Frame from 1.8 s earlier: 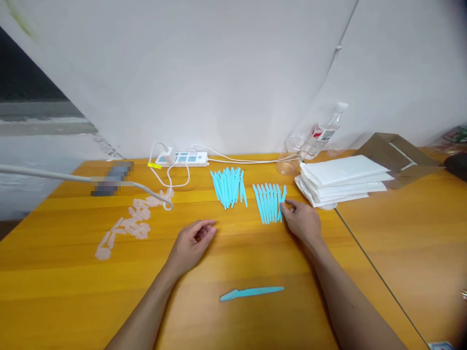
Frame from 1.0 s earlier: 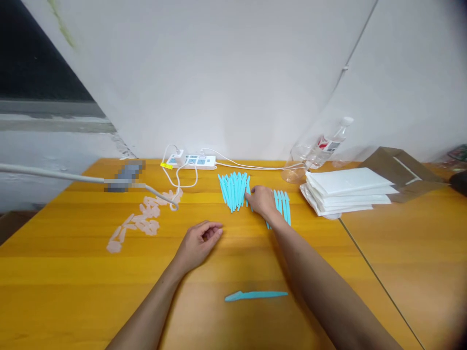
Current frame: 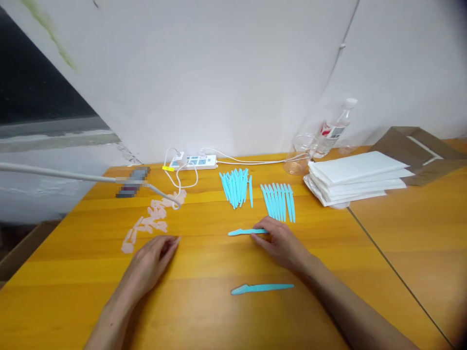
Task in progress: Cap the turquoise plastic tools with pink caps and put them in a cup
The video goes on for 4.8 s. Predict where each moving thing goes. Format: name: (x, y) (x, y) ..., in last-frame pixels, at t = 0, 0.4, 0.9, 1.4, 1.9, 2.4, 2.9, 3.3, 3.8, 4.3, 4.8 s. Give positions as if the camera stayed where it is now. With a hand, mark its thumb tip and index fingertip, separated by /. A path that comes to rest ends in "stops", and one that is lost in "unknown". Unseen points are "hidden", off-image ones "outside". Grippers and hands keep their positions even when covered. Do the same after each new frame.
turquoise plastic razor: (250, 231) (253, 232) (263, 212) (257, 224) (255, 222) (254, 223) (251, 227) (304, 194) (295, 200) stops
translucent pink cap: (177, 239) (192, 235) (211, 231) (229, 226) (222, 219) (229, 220) (238, 228) (301, 185) (293, 188) stops
left hand: (178, 246)/(178, 241) (223, 239)/(229, 237) (262, 237)/(263, 231) (227, 229)/(230, 222) (224, 222)/(224, 219) (226, 223)/(229, 222) (235, 228)/(238, 232) (236, 228)/(233, 215) (233, 226)/(234, 220) unknown
right hand: (255, 234)/(254, 234) (257, 235)/(256, 236) (267, 217)/(267, 220) (262, 228)/(261, 228) (261, 227)/(260, 229) (260, 227)/(258, 228) (257, 232)/(253, 231) (301, 200)/(305, 205) (284, 196)/(288, 195) (254, 192)/(258, 193) (255, 187)/(256, 190)

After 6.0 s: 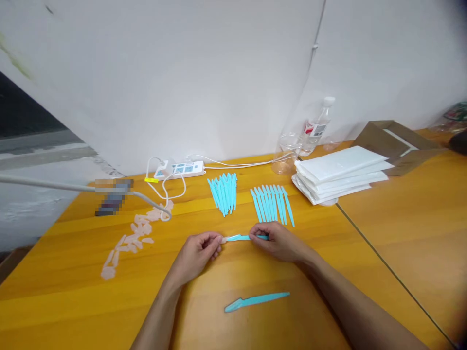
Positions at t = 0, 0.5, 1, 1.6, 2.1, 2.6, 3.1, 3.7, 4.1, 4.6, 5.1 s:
turquoise plastic razor: (247, 238) (293, 192) (291, 200) (288, 209) stops
turquoise plastic razor: hidden hidden hidden hidden (233, 192) (238, 226) (240, 239) (238, 240) (238, 241) (236, 241) (237, 246)
translucent pink cap: (225, 239) (285, 182) (288, 190) stops
translucent pink cap: hidden hidden hidden hidden hidden (146, 240) (217, 242) (218, 242) (209, 243) (213, 246) (225, 246)
left hand: (223, 237)/(224, 245) (219, 230)/(215, 220) (223, 236)/(222, 225) (225, 239)/(228, 234) (209, 232)/(213, 229) (142, 247)/(146, 238) (215, 245)/(218, 250) (217, 244)/(220, 249) (210, 244)/(214, 246) (210, 246)/(212, 246) (220, 246)/(222, 245)
right hand: (253, 236)/(254, 243) (295, 198)/(293, 199) (295, 202)/(292, 201) (289, 202)/(288, 202) (233, 193)/(236, 199) (251, 229)/(247, 227) (251, 242)/(247, 239) (250, 244)/(246, 241) (249, 245)/(246, 241) (249, 244)/(246, 241) (246, 247)/(244, 245)

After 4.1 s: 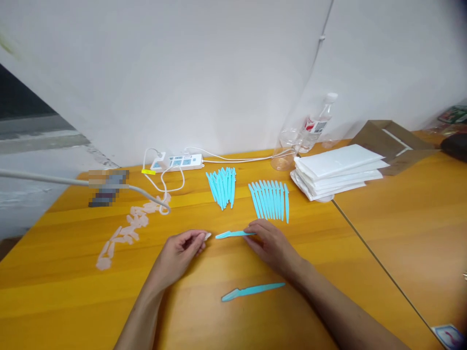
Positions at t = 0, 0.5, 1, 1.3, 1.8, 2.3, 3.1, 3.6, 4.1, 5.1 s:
turquoise plastic razor: (236, 234) (235, 235) (236, 239) (295, 200) (291, 201) stops
turquoise plastic razor: hidden hidden hidden hidden (231, 189) (233, 189) (241, 237) (242, 238) (241, 243) (296, 199)
translucent pink cap: (208, 235) (212, 238) (223, 238) (284, 188) (292, 189) (293, 189) (293, 189) (293, 189) (293, 189) hidden
translucent pink cap: hidden hidden hidden hidden hidden hidden (197, 243) (222, 241) (227, 244) (296, 189)
left hand: (208, 237)/(212, 239) (208, 238)/(210, 239) (219, 238)/(220, 238) (210, 230)/(208, 220) (215, 235)/(215, 227) (198, 236)/(200, 229) (190, 247)/(194, 246) (219, 239)/(220, 248) (224, 242)/(224, 252) (224, 244)/(226, 235)
right hand: (247, 238)/(244, 235) (247, 237)/(244, 234) (244, 240)/(242, 238) (292, 202)/(293, 203) (287, 201)/(289, 200) (234, 189)/(236, 195) (248, 237)/(248, 242) (247, 236)/(248, 242) (242, 242)/(243, 248) (296, 200)/(298, 203)

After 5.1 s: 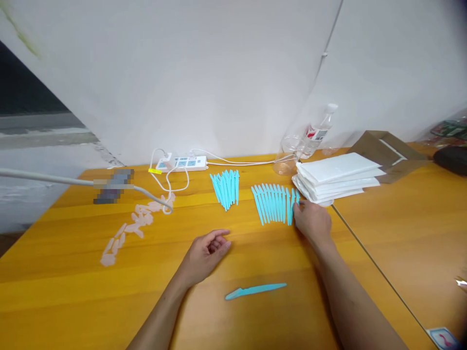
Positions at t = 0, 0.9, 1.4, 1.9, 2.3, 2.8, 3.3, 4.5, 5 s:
turquoise plastic razor: (297, 202) (287, 203) stops
turquoise plastic razor: hidden hidden (234, 189) (241, 216) (246, 232) (249, 231) (250, 236) (291, 204) (291, 204)
translucent pink cap: (297, 193) (288, 189) (288, 189) (288, 189) (288, 189) (288, 189) (288, 189) hidden hidden
translucent pink cap: hidden hidden hidden hidden (221, 227) (229, 230) (239, 235) (293, 190) (293, 190)
left hand: (229, 243)/(230, 235) (225, 239)/(228, 236) (173, 242)/(174, 234) unknown
right hand: (297, 203)/(299, 206) (242, 192)/(247, 193) (234, 190)/(234, 190) (250, 224)/(251, 223) (255, 234)/(256, 239) (256, 231)/(258, 238) (254, 236)/(255, 242) (234, 187)/(240, 187) (233, 189)/(235, 190)

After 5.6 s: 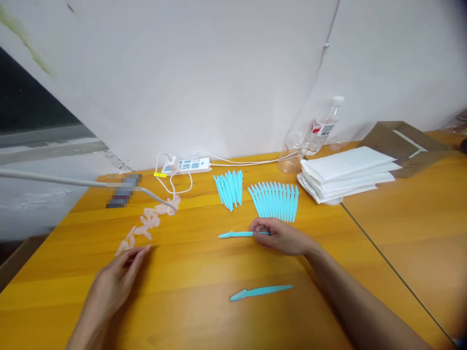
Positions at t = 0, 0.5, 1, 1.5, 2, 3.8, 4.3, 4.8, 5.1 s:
turquoise plastic razor: (242, 234) (250, 232) (248, 230) (248, 232) (250, 235) hidden (295, 203) stops
turquoise plastic razor: hidden hidden hidden hidden hidden (235, 191) (240, 194) (248, 227) (248, 224)
translucent pink cap: (147, 248) (227, 231) (223, 232) (228, 234) (235, 235) hidden hidden hidden hidden
translucent pink cap: hidden hidden hidden hidden hidden hidden (167, 237) (225, 222) (222, 221)
left hand: (152, 253)/(153, 248) (222, 232)/(224, 232) (221, 234)/(223, 234) (222, 237)/(224, 237) (229, 236)/(231, 236) unknown
right hand: (254, 234)/(254, 236) (261, 232)/(261, 236) (260, 231)/(261, 235) (260, 231)/(261, 235) (258, 237)/(259, 242) (234, 191)/(234, 192) (240, 190)/(240, 192) (254, 228)/(253, 231) (255, 224)/(255, 228)

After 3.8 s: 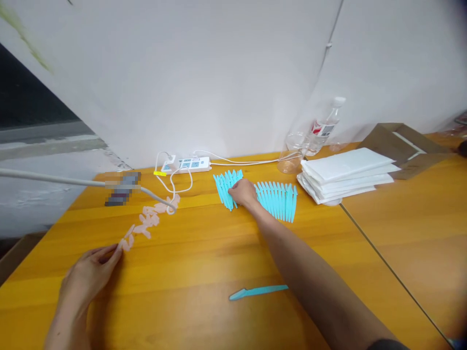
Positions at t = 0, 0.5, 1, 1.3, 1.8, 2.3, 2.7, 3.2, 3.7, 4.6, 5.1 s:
turquoise plastic razor: (234, 192) (239, 194) (247, 228) (247, 224) (249, 227) (300, 200) (305, 199) (302, 202) (298, 205) stops
turquoise plastic razor: hidden hidden hidden hidden hidden hidden hidden hidden (237, 193) (247, 224) (247, 221)
translucent pink cap: hidden (166, 237) (225, 222) (221, 221) (228, 226) (291, 190) (300, 190) stops
translucent pink cap: hidden hidden hidden hidden hidden hidden hidden hidden (148, 226) (221, 217) (221, 219)
right hand: (233, 191)/(233, 193) (239, 190)/(239, 192) (253, 228)/(252, 231) (255, 224)/(254, 228) (255, 227)/(253, 231) (297, 200)/(297, 203) (308, 204)/(308, 205) (276, 200)/(278, 200) (236, 193)/(236, 193) (253, 226)/(251, 225) (253, 224)/(251, 225)

